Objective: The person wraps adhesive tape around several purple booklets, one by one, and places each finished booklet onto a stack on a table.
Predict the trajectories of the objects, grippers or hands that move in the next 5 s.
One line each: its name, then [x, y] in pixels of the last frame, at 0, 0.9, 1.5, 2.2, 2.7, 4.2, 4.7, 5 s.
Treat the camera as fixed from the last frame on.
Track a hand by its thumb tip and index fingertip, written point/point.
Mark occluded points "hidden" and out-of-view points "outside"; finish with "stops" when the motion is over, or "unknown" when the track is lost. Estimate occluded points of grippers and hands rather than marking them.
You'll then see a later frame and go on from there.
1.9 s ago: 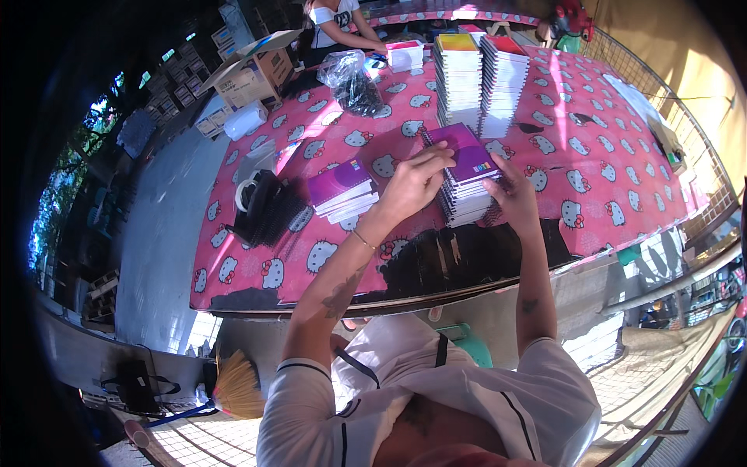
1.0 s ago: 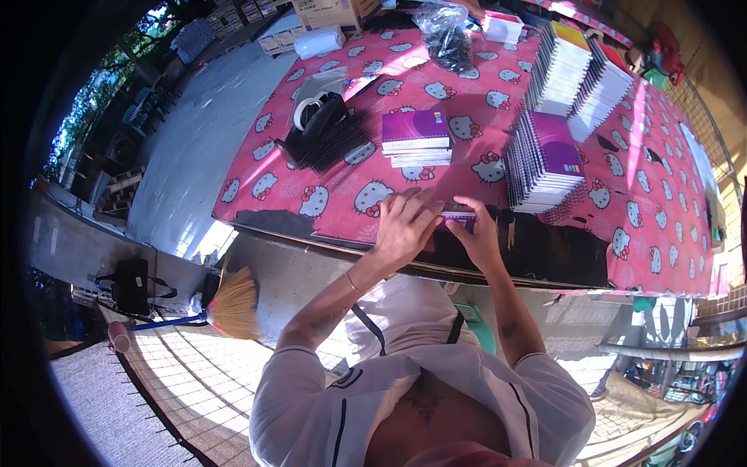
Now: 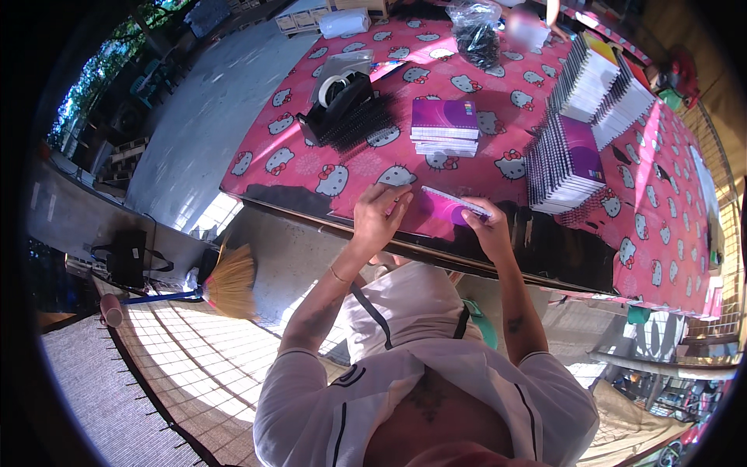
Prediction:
purple spiral booklet: [444, 212] [442, 223] [448, 221] [437, 212] [451, 217] [449, 220] [454, 218] [516, 198]
left hand: [407, 196]/[407, 186] [426, 213]/[424, 191] [445, 220]/[425, 172] [443, 257]/[437, 211] [453, 237]/[450, 192] [445, 211]/[447, 202] [445, 217]/[444, 205] [499, 202]/[500, 191]
right hand: [464, 212]/[463, 201] [456, 225]/[454, 213] [452, 219]/[451, 205] [443, 224]/[438, 207] [444, 225]/[438, 209] [461, 217]/[461, 204] [465, 213]/[471, 207] [524, 186]/[535, 185]

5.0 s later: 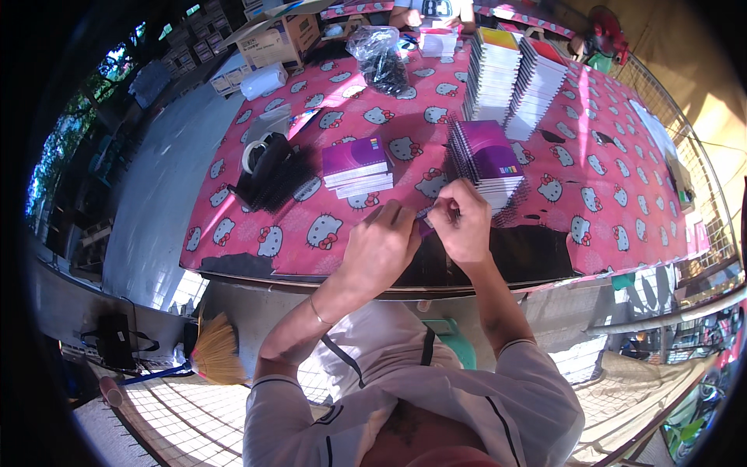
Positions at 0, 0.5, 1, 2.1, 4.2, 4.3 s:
purple spiral booklet: [424, 222] [497, 135] [493, 147] stops
purple spiral booklet: [354, 155] [354, 155] [350, 154] [365, 160] [380, 240] [381, 238]
left hand: [410, 229]/[407, 219] [493, 114]/[496, 100] [354, 181]/[358, 169] [355, 160]/[352, 157] [303, 196]/[298, 191] [304, 198]/[298, 193]
right hand: [433, 207]/[443, 202] [512, 136]/[514, 112] [520, 177]/[521, 153] [390, 170]/[391, 151] [393, 244]/[390, 231] [393, 244]/[391, 232]

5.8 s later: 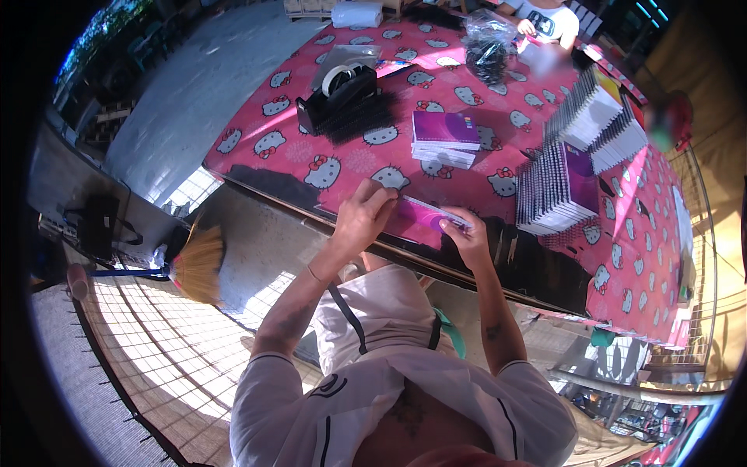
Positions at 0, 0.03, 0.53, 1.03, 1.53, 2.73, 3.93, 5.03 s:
purple spiral booklet: [425, 222] [425, 222] [423, 223] [428, 226] [430, 229] [445, 231] [581, 174] [581, 175]
left hand: [394, 204]/[396, 193] [396, 203]/[398, 192] [407, 210]/[405, 197] [424, 227]/[408, 181] [428, 238]/[417, 190] [436, 231]/[443, 215] [555, 176]/[571, 176] [450, 147]/[452, 139]
right hand: [442, 223]/[441, 211] [442, 222]/[441, 211] [439, 224]/[437, 212] [434, 226]/[433, 211] [430, 228]/[430, 213] [428, 233]/[429, 221] [577, 206]/[590, 188] [458, 206]/[462, 185]

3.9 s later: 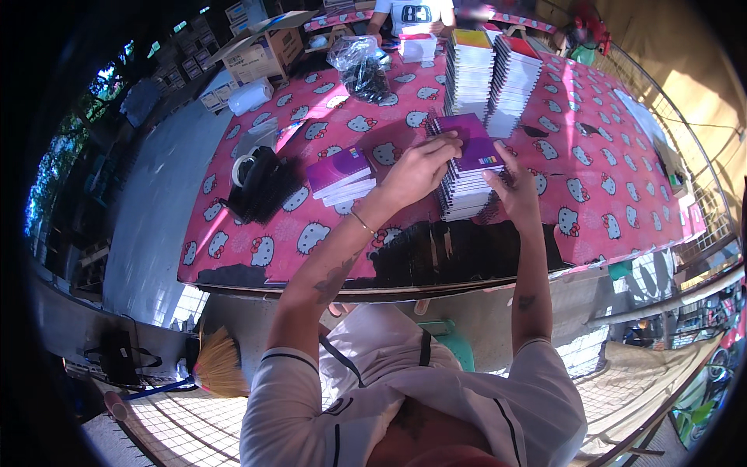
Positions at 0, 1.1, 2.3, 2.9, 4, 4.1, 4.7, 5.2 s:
purple booklet: [337, 168] [348, 167] [372, 251] [368, 256] [366, 250] [366, 248] [353, 252] [357, 257]
left hand: [443, 159]/[456, 151] [354, 182]/[354, 174] [347, 189]/[342, 177] [326, 165]/[324, 159] [292, 201]/[290, 197] [296, 203]/[294, 196] [318, 255]/[317, 242] [319, 256]/[316, 243]
right hand: [484, 174]/[494, 148] [379, 231]/[376, 210] [385, 251]/[386, 238] [383, 255]/[383, 243] [374, 250]/[372, 239] stops

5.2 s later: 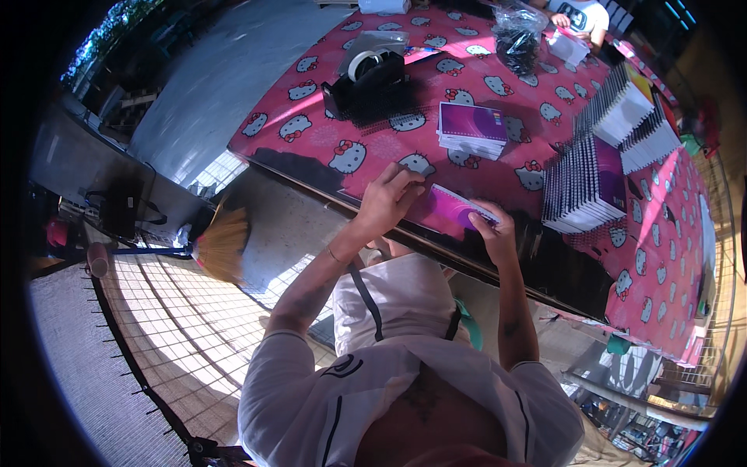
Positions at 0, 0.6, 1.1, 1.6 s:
purple booklet: [453, 211] [475, 216] [473, 223] [476, 215]
left hand: [418, 191]/[422, 177] [465, 215]/[462, 175] [470, 239]/[469, 190] [463, 231]/[466, 196]
right hand: [472, 215]/[471, 202] [487, 216]/[486, 202] [476, 221]/[475, 204] [470, 219]/[469, 207]

